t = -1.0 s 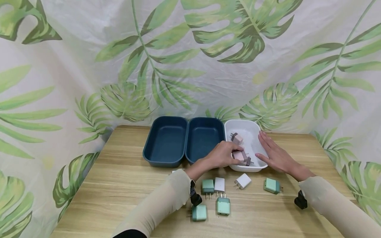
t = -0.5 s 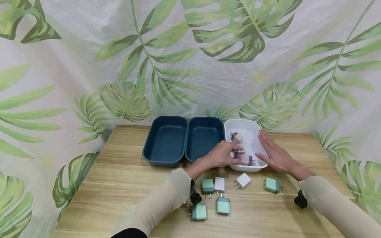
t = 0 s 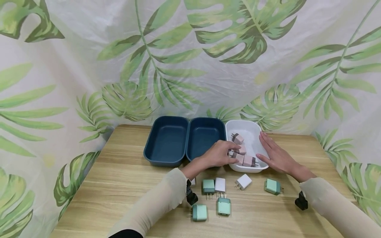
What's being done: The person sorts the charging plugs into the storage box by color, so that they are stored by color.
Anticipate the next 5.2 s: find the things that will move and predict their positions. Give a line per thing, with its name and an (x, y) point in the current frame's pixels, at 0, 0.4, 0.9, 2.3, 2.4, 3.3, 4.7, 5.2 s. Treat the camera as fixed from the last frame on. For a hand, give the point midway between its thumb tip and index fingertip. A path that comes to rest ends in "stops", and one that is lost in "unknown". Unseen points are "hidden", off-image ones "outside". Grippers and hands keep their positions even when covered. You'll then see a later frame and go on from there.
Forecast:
left hand: (232, 153) (226, 151) (213, 144) (188, 139) (188, 139) unknown

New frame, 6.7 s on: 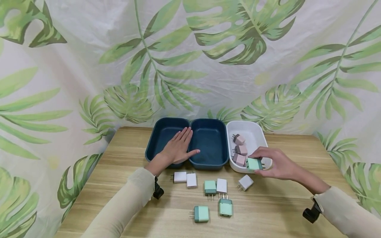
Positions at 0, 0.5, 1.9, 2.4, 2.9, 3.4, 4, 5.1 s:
green charging plug: (254, 164) (241, 157) (217, 136) (217, 135) (210, 142) stops
right hand: (243, 165) (231, 157) (208, 136) (207, 135) (207, 135) (209, 136) (212, 143) (218, 170)

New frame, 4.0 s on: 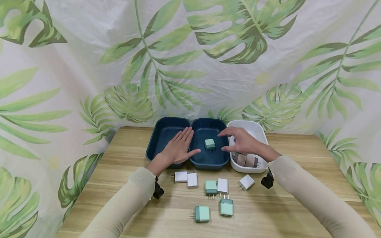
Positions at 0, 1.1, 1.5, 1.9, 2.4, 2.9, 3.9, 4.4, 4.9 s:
green charging plug: (226, 207) (226, 207) (226, 207) (226, 207) (226, 207) (226, 209) (229, 210) (228, 205) (226, 196)
right hand: (212, 142) (219, 170) (220, 183) (222, 195) (220, 203) (218, 205) (220, 209) (219, 204) (216, 195)

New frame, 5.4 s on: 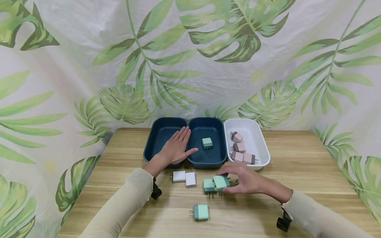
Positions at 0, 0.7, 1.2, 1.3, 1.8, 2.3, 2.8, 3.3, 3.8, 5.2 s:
green charging plug: (221, 182) (218, 169) (217, 158) (217, 156) (216, 147) (215, 140) (215, 138) (215, 137) (213, 140) (214, 148)
right hand: (212, 182) (209, 169) (208, 157) (208, 156) (207, 147) (206, 141) (206, 138) (207, 138) (207, 138) (207, 150)

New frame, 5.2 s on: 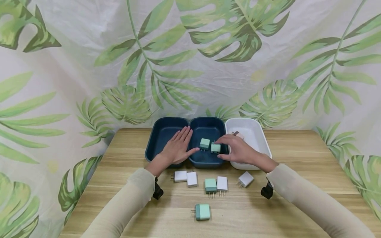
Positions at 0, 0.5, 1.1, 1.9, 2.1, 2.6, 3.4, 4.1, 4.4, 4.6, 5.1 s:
green charging plug: (211, 186) (211, 186) (211, 186) (211, 186) (211, 186) (211, 185) (210, 186) (211, 184) (212, 182) (212, 180) (213, 171)
right hand: (209, 150) (210, 158) (211, 170) (205, 183) (204, 184) (202, 185) (200, 186) (201, 184) (202, 182) (202, 180) (204, 172)

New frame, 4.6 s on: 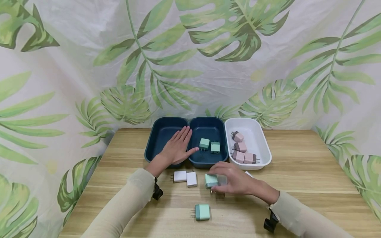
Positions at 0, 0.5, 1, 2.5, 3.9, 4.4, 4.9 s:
green charging plug: (211, 180) (212, 171) (214, 162) (217, 150) (214, 156) stops
right hand: (202, 180) (203, 172) (205, 162) (208, 150) (206, 163) (202, 174) (199, 188)

